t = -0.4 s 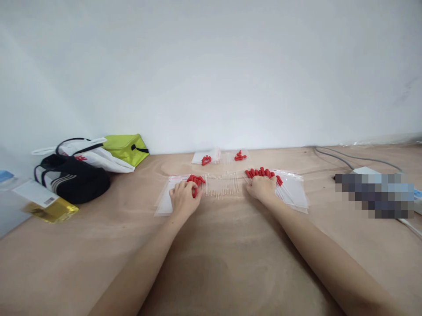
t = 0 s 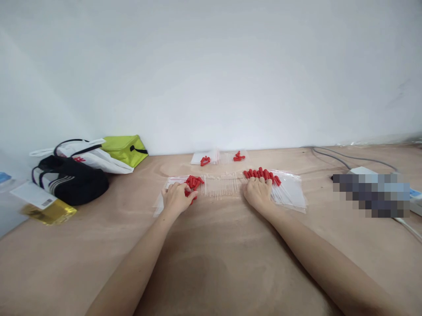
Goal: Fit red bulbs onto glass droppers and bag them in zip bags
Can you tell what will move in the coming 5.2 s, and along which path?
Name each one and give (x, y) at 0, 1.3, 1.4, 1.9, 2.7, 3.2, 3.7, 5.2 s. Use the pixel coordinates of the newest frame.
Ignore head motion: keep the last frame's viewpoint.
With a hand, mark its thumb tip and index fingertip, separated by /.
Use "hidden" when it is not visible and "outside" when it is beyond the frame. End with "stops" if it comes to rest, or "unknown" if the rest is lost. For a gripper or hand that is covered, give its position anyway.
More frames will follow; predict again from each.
red rubber bulb: (189, 194) (227, 206) (227, 206) (230, 208) (230, 213) (225, 209) (227, 215) hidden
glass dropper tube: (245, 189) (244, 211) (244, 208) (241, 208) (240, 213) (239, 209) (239, 215) hidden
left hand: (198, 192)/(190, 194) (229, 208)/(230, 208) (229, 208)/(230, 208) (230, 209)/(233, 212) (233, 214)/(234, 215) (230, 211)/(230, 210) (232, 217)/(231, 218) (226, 211)/(227, 209)
right hand: (248, 184)/(252, 185) (245, 211)/(244, 208) (248, 207)/(247, 210) (247, 207)/(237, 207) (244, 213)/(236, 213) (244, 211)/(238, 210) (242, 214)/(239, 218) (239, 181)/(243, 183)

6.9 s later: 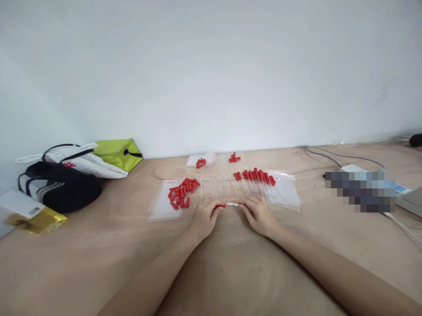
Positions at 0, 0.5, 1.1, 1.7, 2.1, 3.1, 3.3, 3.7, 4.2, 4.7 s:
red rubber bulb: (222, 205) (223, 212) (222, 218) (223, 213) (248, 178) hidden hidden hidden hidden hidden
glass dropper tube: (237, 205) (235, 211) (235, 216) (234, 213) (253, 189) hidden hidden hidden hidden hidden
red rubber bulb: hidden hidden hidden hidden hidden hidden (182, 190) (182, 191) (223, 205) (224, 210)
glass dropper tube: hidden hidden hidden hidden hidden (231, 188) (237, 189) (253, 197) (237, 205) (236, 209)
left hand: (222, 207)/(224, 208) (225, 212)/(228, 214) (228, 219)/(227, 220) (226, 214)/(228, 212) (224, 213)/(225, 211) (219, 210)/(219, 207) (197, 198)/(192, 195) (194, 196)/(191, 196) (222, 208)/(226, 206) (226, 211)/(228, 213)
right hand: (241, 207)/(235, 206) (240, 209)/(234, 212) (240, 214)/(235, 218) (239, 215)/(234, 216) (247, 182)/(249, 181) (234, 182)/(238, 184) (238, 181)/(241, 183) (257, 198)/(249, 189) (243, 207)/(238, 207) (242, 208)/(236, 211)

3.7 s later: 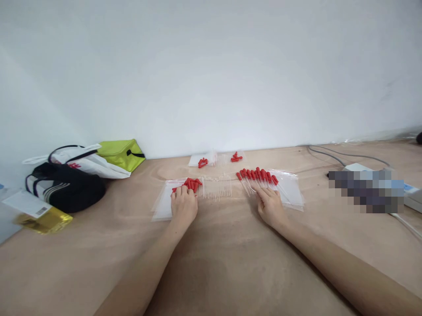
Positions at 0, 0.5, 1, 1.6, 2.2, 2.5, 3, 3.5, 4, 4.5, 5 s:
red rubber bulb: (185, 190) (226, 205) (227, 209) (227, 214) (226, 218) (227, 218) (234, 186) (259, 176) hidden hidden hidden
glass dropper tube: (256, 197) (239, 204) (239, 208) (238, 211) (237, 217) (237, 217) (248, 193) (266, 188) hidden hidden hidden
left hand: (197, 196)/(193, 196) (225, 207)/(229, 205) (228, 210)/(231, 212) (231, 215)/(231, 217) (231, 219)/(230, 221) (231, 218)/(231, 221) (222, 209)/(222, 194) (226, 213)/(228, 212) (217, 197)/(215, 187) (225, 200)/(215, 189) (230, 200)/(221, 188)
right hand: (260, 197)/(252, 189) (246, 207)/(240, 206) (245, 207)/(238, 210) (251, 211)/(241, 212) (239, 214)/(238, 221) (236, 214)/(235, 221) (249, 195)/(247, 196) (257, 179)/(258, 178) (221, 188)/(220, 181) (228, 199)/(222, 189) (238, 196)/(233, 191)

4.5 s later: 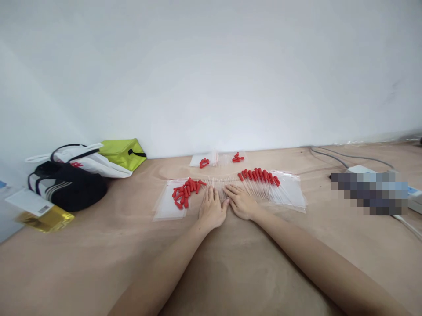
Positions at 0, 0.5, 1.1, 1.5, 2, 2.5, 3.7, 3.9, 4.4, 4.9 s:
red rubber bulb: (202, 183) (202, 183) (205, 186) (207, 183) (215, 197) (220, 208) (225, 216) (224, 217) (225, 218) (243, 183)
glass dropper tube: hidden hidden (224, 189) (223, 190) (250, 200) (240, 208) (238, 213) (238, 215) (237, 217) (256, 190)
left hand: (227, 200)/(216, 190) (232, 200)/(222, 188) (207, 185)/(203, 187) (206, 185)/(205, 186) (214, 202)/(218, 194) (223, 210)/(218, 209) (229, 217)/(232, 220) (230, 218)/(231, 221) (232, 220)/(232, 223) (226, 214)/(226, 198)
right hand: (229, 199)/(223, 190) (240, 197)/(235, 192) (221, 191)/(226, 191) (221, 191)/(225, 193) (257, 205)/(248, 196) (246, 210)/(241, 211) (246, 211)/(238, 214) (243, 215)/(239, 219) (238, 216)/(237, 222) (256, 192)/(253, 192)

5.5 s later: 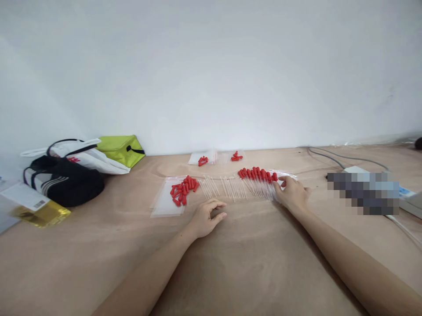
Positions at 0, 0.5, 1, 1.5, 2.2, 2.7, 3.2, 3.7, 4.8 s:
red rubber bulb: hidden hidden (191, 191) (222, 207) (222, 204) (225, 204) (225, 211) (222, 213) (253, 183)
glass dropper tube: hidden hidden (240, 188) (253, 199) (241, 202) (239, 204) (235, 210) (235, 212) (262, 190)
left hand: (225, 215)/(227, 208) (224, 213)/(228, 209) (198, 190)/(193, 190) (216, 209)/(217, 212) (219, 205)/(218, 203) (223, 209)/(222, 205) (226, 211)/(231, 208) (228, 213)/(231, 212) (214, 202)/(210, 191)
right hand: (276, 182)/(279, 181) (245, 186)/(248, 190) (243, 184)/(245, 188) (253, 200)/(251, 201) (247, 205)/(242, 205) (243, 208)/(239, 208) (241, 211)/(235, 212) (239, 212)/(234, 214) (254, 186)/(252, 184)

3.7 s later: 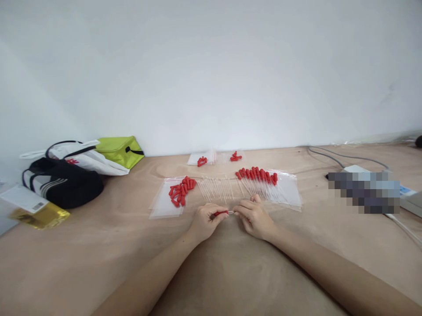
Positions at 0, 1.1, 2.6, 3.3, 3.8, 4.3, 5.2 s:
red rubber bulb: (222, 213) (252, 183) hidden hidden hidden hidden hidden
glass dropper tube: (234, 212) (261, 190) hidden hidden hidden hidden hidden
red rubber bulb: hidden hidden (187, 190) (224, 213) (220, 210) (223, 215) (220, 220)
glass dropper tube: hidden hidden (247, 190) (248, 200) (237, 209) (234, 214) (232, 219)
left hand: (227, 214)/(230, 213) (213, 202)/(209, 192) (191, 188)/(189, 188) (221, 217)/(229, 212) (222, 211)/(221, 211) (226, 216)/(227, 218) (228, 220)/(225, 222)
right hand: (238, 213)/(233, 215) (253, 187)/(251, 184) (245, 188)/(249, 191) (247, 200)/(249, 203) (241, 210)/(236, 210) (239, 213)/(233, 215) (231, 217)/(230, 222)

